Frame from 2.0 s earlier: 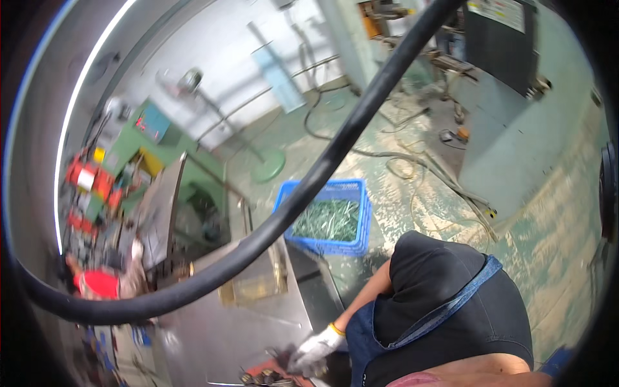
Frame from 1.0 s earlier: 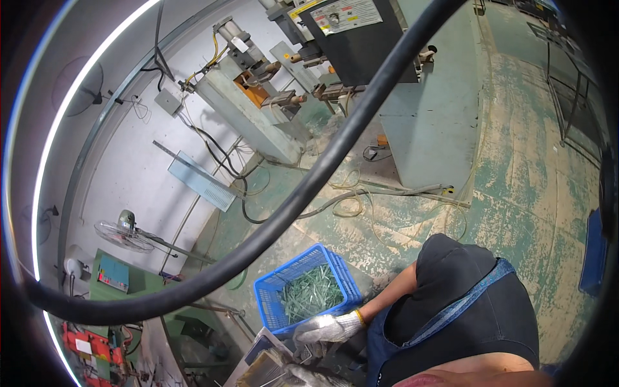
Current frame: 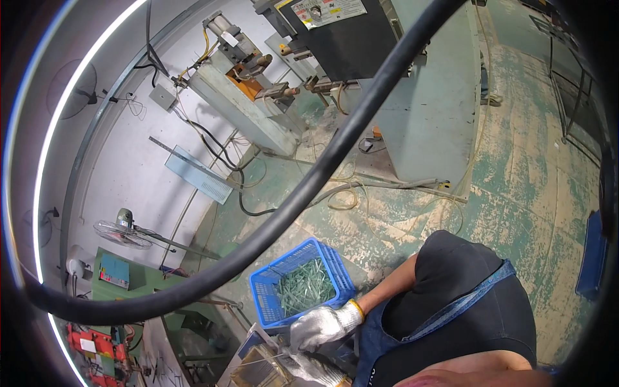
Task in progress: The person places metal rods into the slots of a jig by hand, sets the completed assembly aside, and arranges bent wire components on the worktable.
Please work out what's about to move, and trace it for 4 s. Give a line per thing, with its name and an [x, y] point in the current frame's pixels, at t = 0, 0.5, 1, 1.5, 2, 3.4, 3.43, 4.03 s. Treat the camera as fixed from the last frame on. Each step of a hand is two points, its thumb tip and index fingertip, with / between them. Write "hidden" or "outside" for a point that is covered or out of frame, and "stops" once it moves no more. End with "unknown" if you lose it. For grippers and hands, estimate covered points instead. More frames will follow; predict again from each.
thin wire with bent end: [263, 360] [281, 368] outside outside hidden outside outside outside
left hand: [294, 353]/[286, 349] [303, 373]/[295, 369] outside outside outside outside outside outside
right hand: [303, 347]/[295, 346] [308, 374]/[298, 372] outside outside outside outside outside outside

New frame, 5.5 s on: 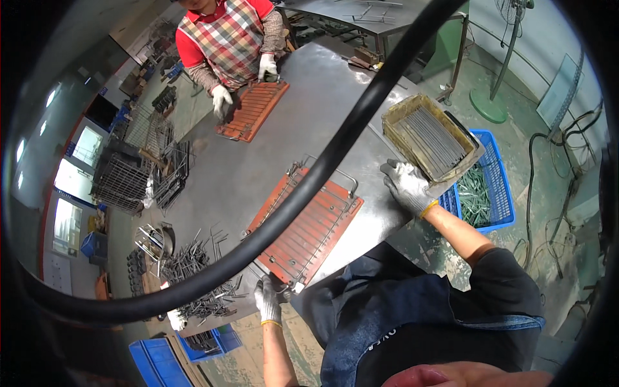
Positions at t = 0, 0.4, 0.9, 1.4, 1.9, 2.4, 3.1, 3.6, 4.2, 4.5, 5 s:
orange slotted jig with wire frame: [304, 225] [301, 187] [301, 124] [261, 103] [261, 103] [261, 103] [261, 103] [261, 103] hidden hidden hidden
orange slotted jig with wire frame: [253, 109] [253, 109] [253, 109] [222, 168] [271, 180] [304, 219] [309, 231] [307, 227] [305, 226] [304, 223] [300, 227]
left hand: [265, 276]/[273, 278] [306, 240]/[310, 244] [313, 152]/[325, 157] [222, 191]/[226, 182] [275, 206]/[285, 201] [285, 257]/[296, 254] [259, 271]/[274, 266] [270, 276]/[282, 270] [258, 268]/[271, 263] [255, 264]/[266, 259] [250, 266]/[262, 261]
right hand: [391, 179]/[389, 169] [383, 199]/[379, 191] [388, 194]/[381, 188] [390, 193]/[384, 189] [395, 180]/[389, 175] [385, 189]/[379, 185] [388, 188]/[384, 180] [426, 134]/[428, 135] [420, 130]/[426, 133] [423, 127]/[426, 137] [418, 132]/[423, 136]

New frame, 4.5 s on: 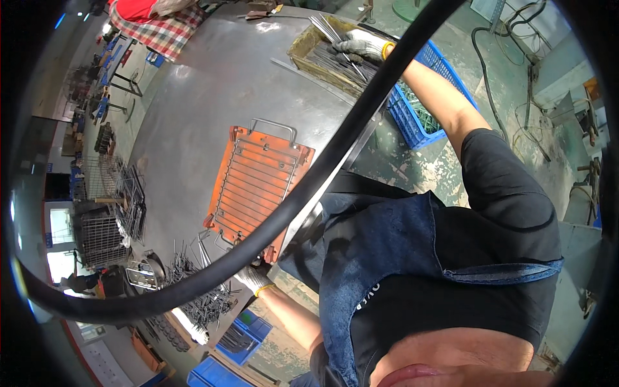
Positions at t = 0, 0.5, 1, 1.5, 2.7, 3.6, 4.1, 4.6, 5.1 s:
bunch of straight metal rods: [339, 46] [334, 50] [359, 37] [288, 124] [325, 163] [259, 172] [273, 174] [265, 188] [261, 195]
left hand: [230, 252]/[238, 242] [228, 256]/[236, 246] [225, 254]/[231, 249] [267, 177]/[254, 161] [324, 168]/[325, 159] [256, 163]/[252, 176] [271, 162]/[249, 151] [266, 181]/[255, 164] [263, 203]/[254, 186]
right hand: [332, 48]/[340, 56] [330, 55]/[339, 57] [345, 21]/[347, 22] [302, 146]/[291, 142] [330, 179]/[313, 166] [274, 180]/[268, 190] [299, 200]/[299, 216] [294, 142]/[296, 129] [291, 139]/[290, 129]

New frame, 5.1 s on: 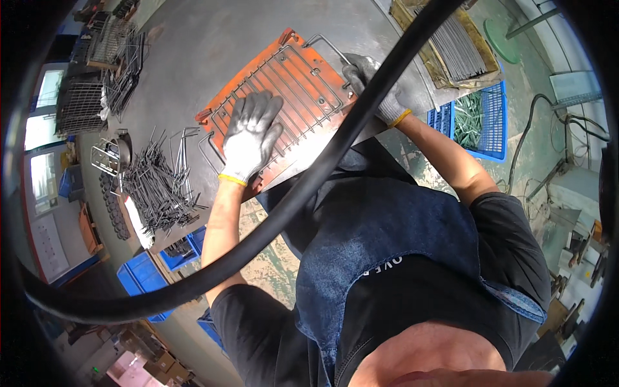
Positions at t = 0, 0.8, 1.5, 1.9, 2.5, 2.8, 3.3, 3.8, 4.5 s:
single straight metal rod: hidden hidden hidden hidden hidden hidden hidden [397, 49] [462, 35]
left hand: [281, 125]/[280, 102] [256, 133]/[248, 107] [262, 151]/[245, 123] [263, 145]/[248, 119] [261, 85]/[239, 71] [250, 59]/[238, 67] [265, 42]/[262, 40] [311, 114]/[274, 84] [159, 177]/[158, 182]
right hand: [346, 73]/[348, 62] [349, 72]/[349, 60] [351, 72]/[352, 58] [351, 70]/[350, 57] [346, 75]/[349, 60] [348, 79]/[349, 62] [360, 62]/[356, 44] [385, 63]/[382, 57] [457, 29]/[461, 23]

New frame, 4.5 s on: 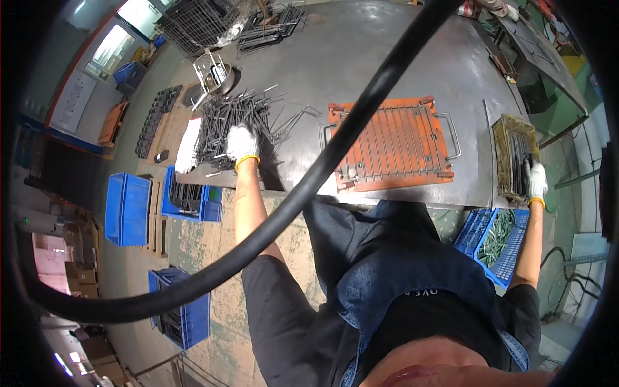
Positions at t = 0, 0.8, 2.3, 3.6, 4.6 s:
thin wire with bent end: hidden [232, 120] [435, 144] [436, 139] [436, 139]
thin wire with bent end: hidden hidden hidden [311, 100] [355, 132]
left hand: [250, 123]/[243, 127] [244, 121]/[235, 125] [432, 141]/[421, 143] [310, 103]/[297, 102] [358, 142]/[347, 145]
right hand: [526, 160]/[530, 157] [458, 163]/[454, 152] [432, 172]/[428, 171] [450, 163]/[452, 148] [355, 190]/[349, 172]

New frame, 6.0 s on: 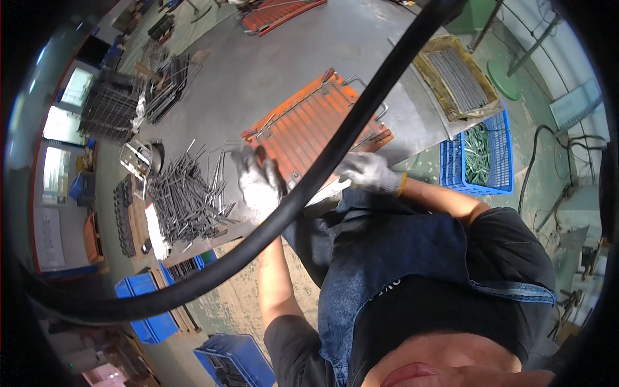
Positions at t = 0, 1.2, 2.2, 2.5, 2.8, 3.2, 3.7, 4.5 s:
orange slotted jig with wire frame: [280, 13] [280, 13] [280, 13] [280, 13] [280, 13] [246, 72] [299, 76] [335, 117]
orange slotted jig with wire frame: [317, 135] [317, 135] [330, 84] [344, 42] [342, 37] stops
bunch of straight metal rods: [315, 135] [315, 135] [330, 83] [345, 42] [342, 37] stops
left hand: [268, 162]/[252, 149] [287, 162]/[281, 155] [321, 130]/[337, 136] [362, 86]/[364, 88] [244, 98]/[256, 90] [253, 101]/[262, 95] [275, 131]/[285, 123] [248, 185]/[261, 180]
right hand: [346, 181]/[334, 169] [271, 137]/[266, 127] [386, 151]/[381, 137] [385, 145]/[379, 131] [388, 149]/[380, 133] [386, 151]/[384, 139] [378, 155]/[372, 137] [442, 75]/[444, 76]

